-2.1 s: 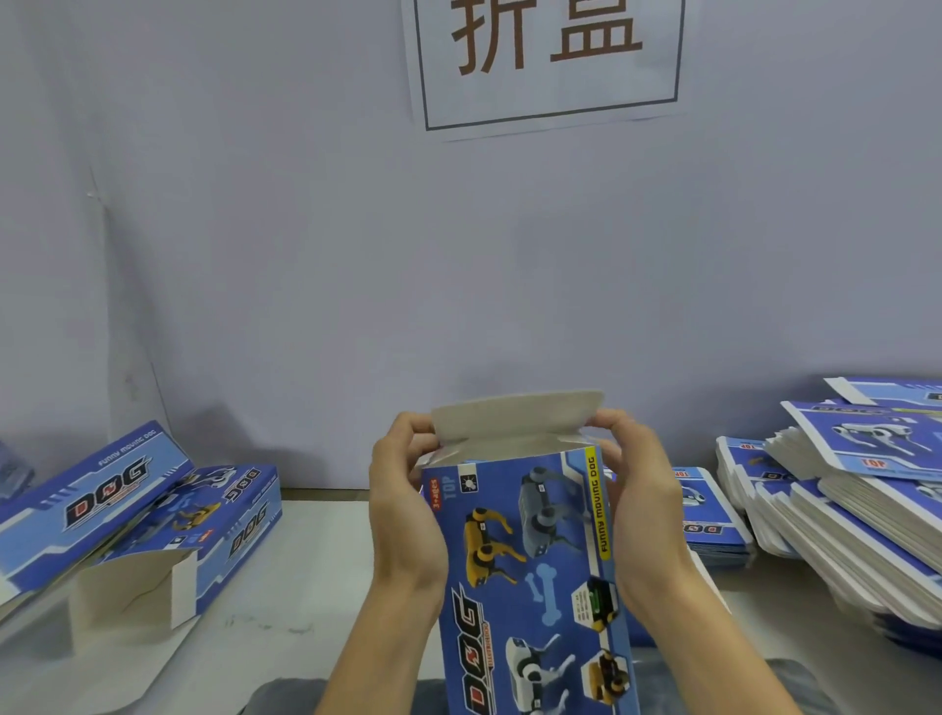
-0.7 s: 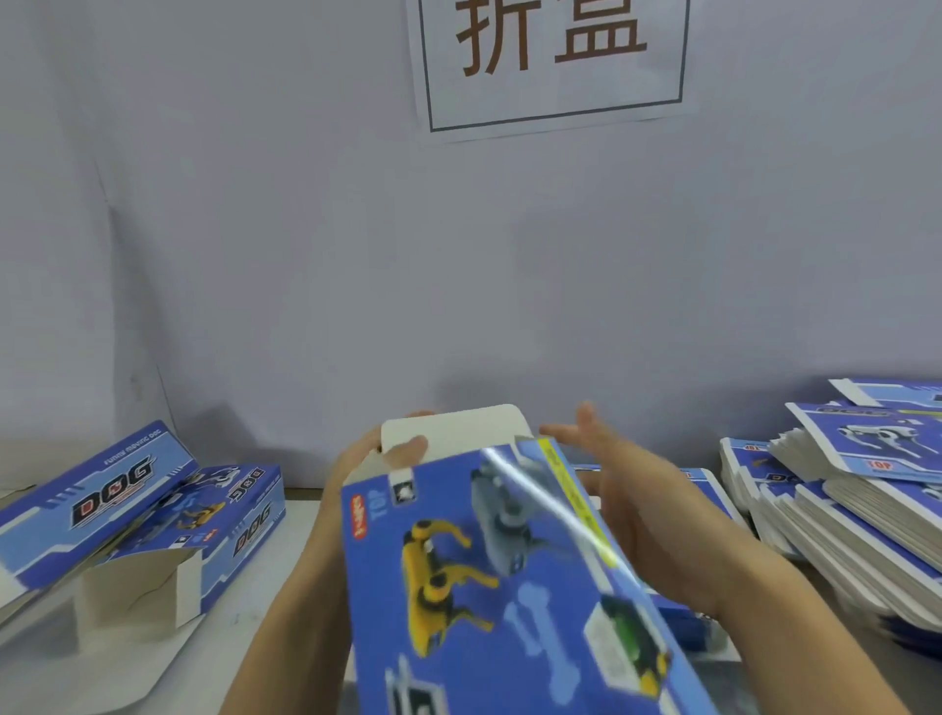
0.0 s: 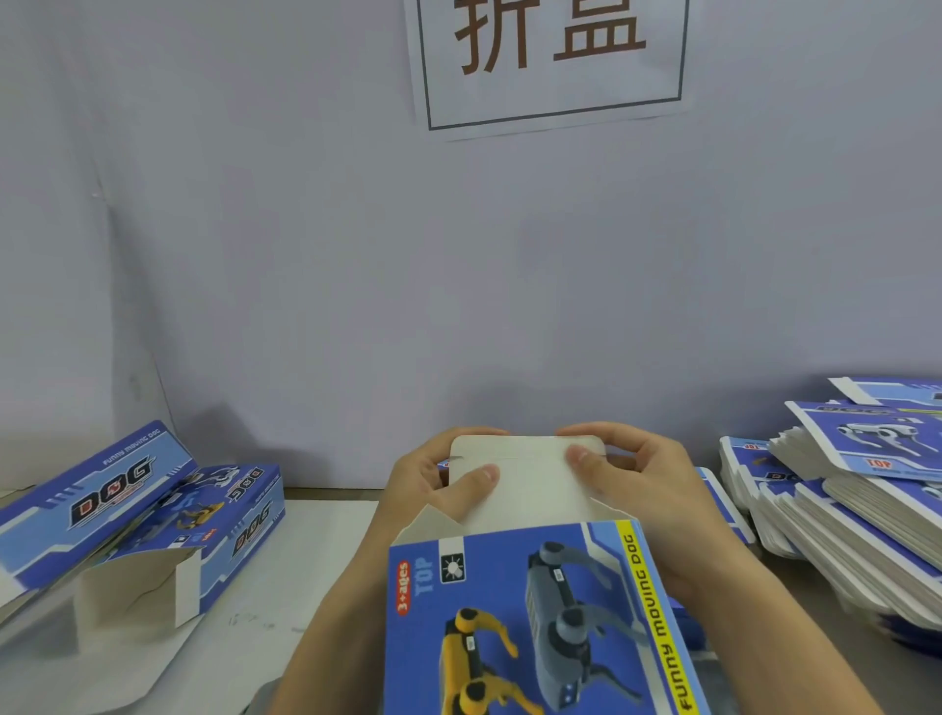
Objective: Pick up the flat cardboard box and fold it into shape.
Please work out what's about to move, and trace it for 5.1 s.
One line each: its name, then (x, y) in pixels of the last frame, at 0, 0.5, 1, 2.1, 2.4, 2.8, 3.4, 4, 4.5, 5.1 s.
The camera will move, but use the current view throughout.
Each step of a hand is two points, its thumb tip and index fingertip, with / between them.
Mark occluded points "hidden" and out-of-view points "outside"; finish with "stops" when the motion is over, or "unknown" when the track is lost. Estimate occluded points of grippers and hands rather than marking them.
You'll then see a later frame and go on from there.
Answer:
blue robot dog cardboard box: (542, 649) (533, 619) (576, 448) hidden hidden hidden hidden hidden hidden hidden
blue robot dog cardboard box: hidden hidden (627, 577) (572, 569) (572, 559) (550, 406) (508, 375) (521, 379) (516, 391) (514, 408)
left hand: (492, 465)/(502, 442) (434, 446)/(431, 431) (495, 438)/(504, 425) (534, 613)/(517, 539) (518, 550)/(503, 509) (477, 471)/(440, 421) (472, 412)/(430, 373) (501, 422)/(439, 369) (496, 426)/(435, 376) (467, 448)/(435, 392)
right hand: (570, 450)/(556, 443) (550, 411)/(523, 412) (657, 374)/(651, 364) (564, 608)/(557, 509) (565, 584)/(554, 529) (619, 420)/(600, 430) (612, 381)/(588, 361) (608, 379)/(619, 352) (601, 388)/(613, 367) (654, 358)/(617, 375)

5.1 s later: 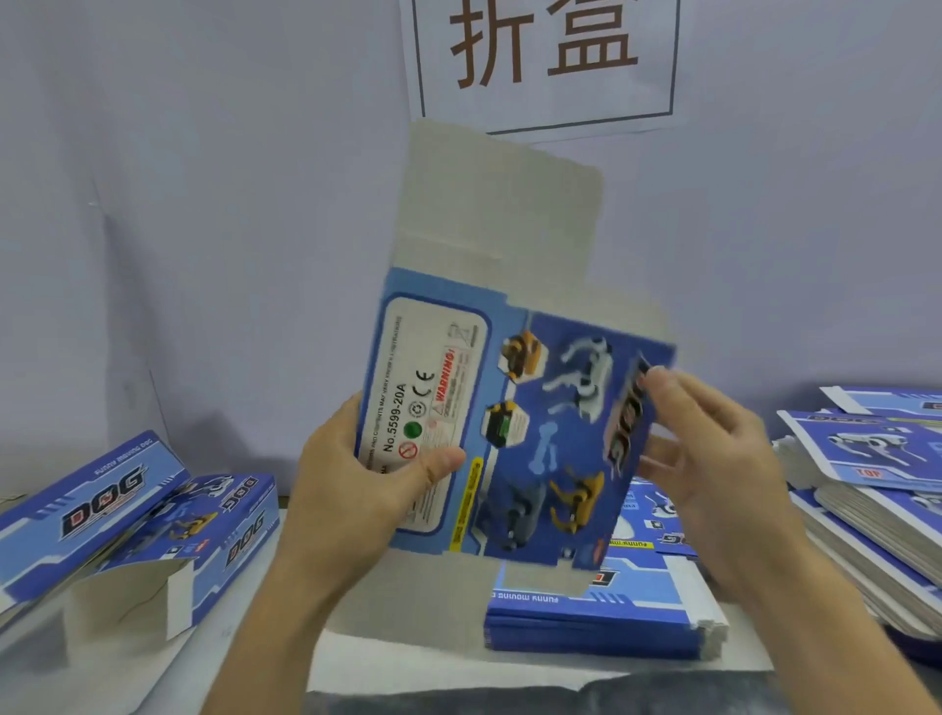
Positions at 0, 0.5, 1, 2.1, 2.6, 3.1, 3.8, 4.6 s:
blue robot dog cardboard box: (508, 420) (494, 459) (511, 481) (510, 492) (520, 496) (533, 488) (517, 509) (540, 516)
left hand: (461, 459)/(430, 403) (489, 456)/(486, 331) (487, 444)/(498, 396) (530, 398)/(425, 309) (520, 412)/(498, 393) (533, 434)/(494, 364) (524, 392)/(418, 312) (539, 403)/(442, 324)
right hand: (646, 370)/(610, 386) (539, 393)/(516, 399) (562, 395)/(562, 443) (514, 442)/(546, 357) (543, 423)/(590, 342) (601, 384)/(641, 331) (570, 394)/(607, 306) (582, 397)/(611, 316)

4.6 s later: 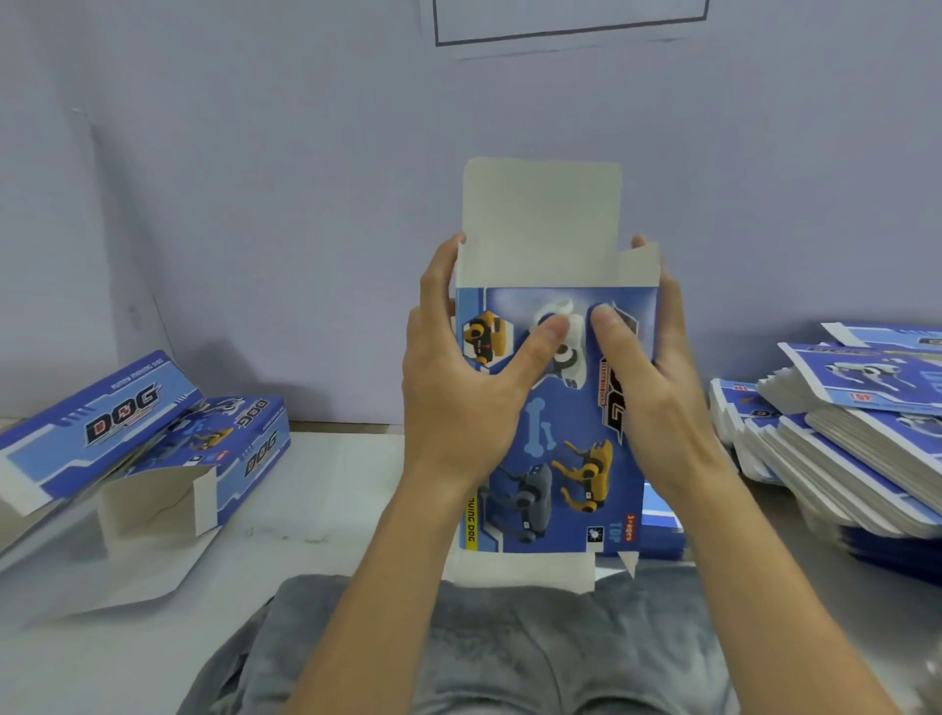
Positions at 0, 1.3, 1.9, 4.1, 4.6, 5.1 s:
blue robot dog cardboard box: (552, 420) (539, 438) (537, 441) (615, 569) (611, 551) (568, 396)
left hand: (558, 310)/(462, 233) (441, 299)/(455, 331) (427, 285)/(458, 293) (482, 364)/(486, 344) (474, 337)/(480, 322) (506, 277)/(473, 264)
right hand: (600, 307)/(632, 230) (606, 287)/(563, 295) (624, 298)/(580, 297) unknown

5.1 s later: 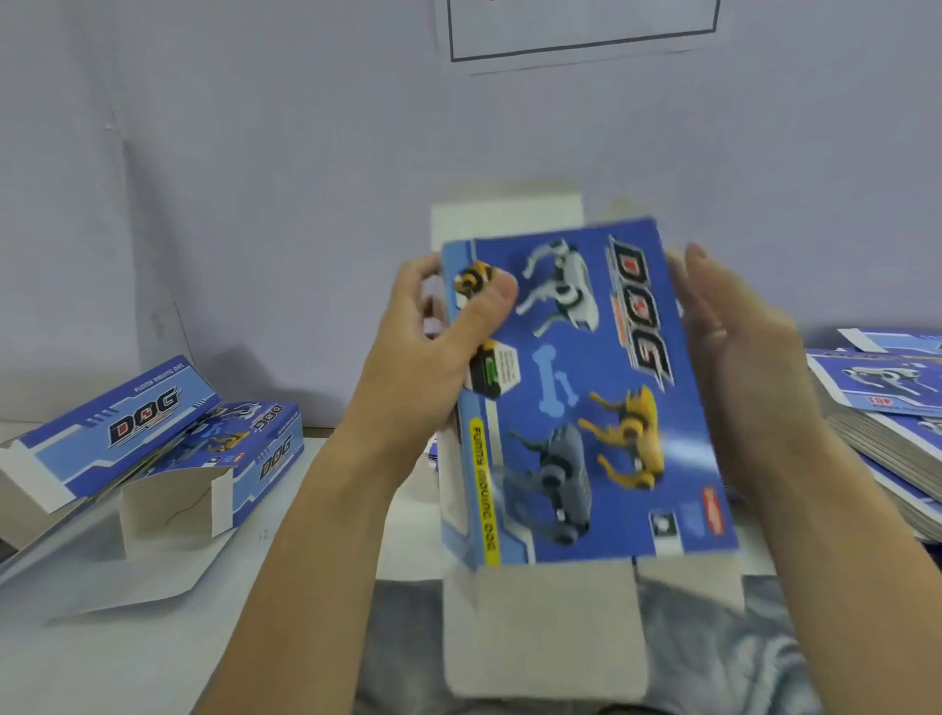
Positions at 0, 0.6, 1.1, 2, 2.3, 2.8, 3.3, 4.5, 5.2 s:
blue robot dog cardboard box: (581, 395) (563, 392) (565, 385) (559, 420) (557, 412) (560, 425) (557, 433) (560, 316) (535, 485)
left hand: (520, 277)/(487, 267) (474, 238)/(479, 270) (453, 184)/(474, 268) (423, 253)/(471, 270) (466, 236)/(479, 235) (482, 274)/(518, 277) (521, 278)/(525, 321) (470, 353)/(487, 371) (499, 367)/(489, 345)
right hand: (648, 236)/(588, 256) (605, 297)/(614, 224) (656, 213)/(600, 231) (680, 240)/(622, 268) (641, 227)/(607, 251) (638, 270)/(607, 269) (627, 290)/(594, 313) (613, 328)/(625, 334) (567, 370)/(572, 349)

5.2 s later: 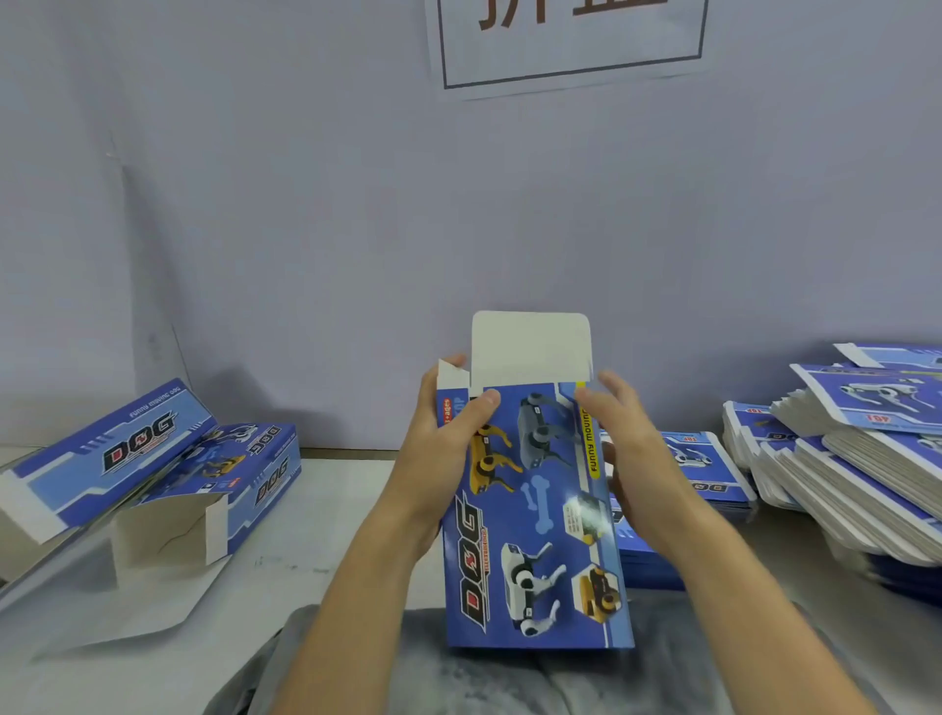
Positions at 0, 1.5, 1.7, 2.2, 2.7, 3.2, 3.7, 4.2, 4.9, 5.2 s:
blue robot dog cardboard box: (533, 509) (527, 521) (557, 478) (534, 609) (529, 614) (595, 501) hidden hidden hidden hidden
blue robot dog cardboard box: (630, 531) (630, 531) (630, 531) (630, 531) (630, 531) (630, 531) (630, 531) (579, 510) (552, 300) hidden
left hand: (495, 390)/(485, 368) (440, 364)/(486, 379) (469, 353)/(514, 392) (494, 420)/(503, 413) (494, 431)/(504, 426) (520, 530)/(541, 449) (366, 371)/(373, 364) (527, 503)/(518, 468) (462, 339)/(414, 303) (429, 300)/(309, 225)
right hand: (564, 392)/(568, 370) (560, 386)/(592, 336) (609, 339)/(590, 339) (559, 413)/(545, 404) (555, 433)/(550, 429) (727, 386)/(731, 377) (634, 426)/(622, 406) (571, 531)/(558, 492) (636, 302)/(630, 346) (596, 333)/(575, 323)

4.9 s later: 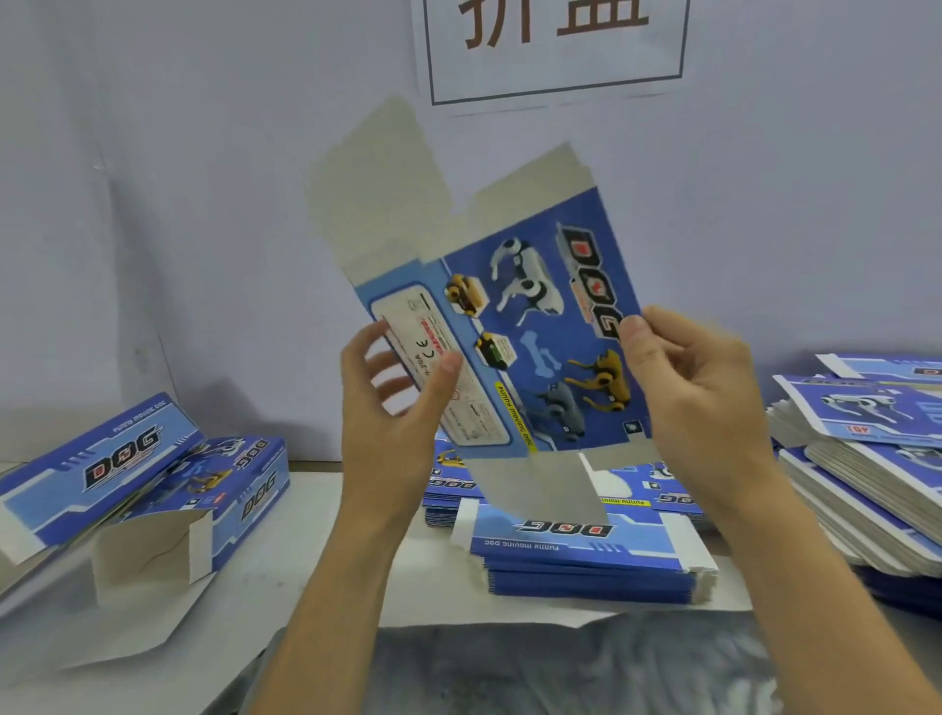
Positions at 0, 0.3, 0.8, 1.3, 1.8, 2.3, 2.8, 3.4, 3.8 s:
blue robot dog cardboard box: (508, 336) (485, 374) (489, 406) (519, 389) (520, 408) (544, 430) (514, 455) (527, 485) (520, 487)
left hand: (446, 355)/(399, 318) (411, 316)/(292, 242) (456, 346)/(404, 304) (459, 342)/(416, 328) (502, 323)/(471, 297) (513, 351)/(470, 298) (476, 314)/(447, 273) (440, 336)/(454, 375) (413, 342)/(431, 322)
right hand: (618, 318)/(611, 362) (578, 349)/(557, 339) (569, 351)/(545, 334) (588, 344)/(588, 312) (549, 345)/(567, 315) (581, 340)/(632, 250) (548, 338)/(583, 249) (582, 333)/(567, 368) (573, 339)/(551, 335)

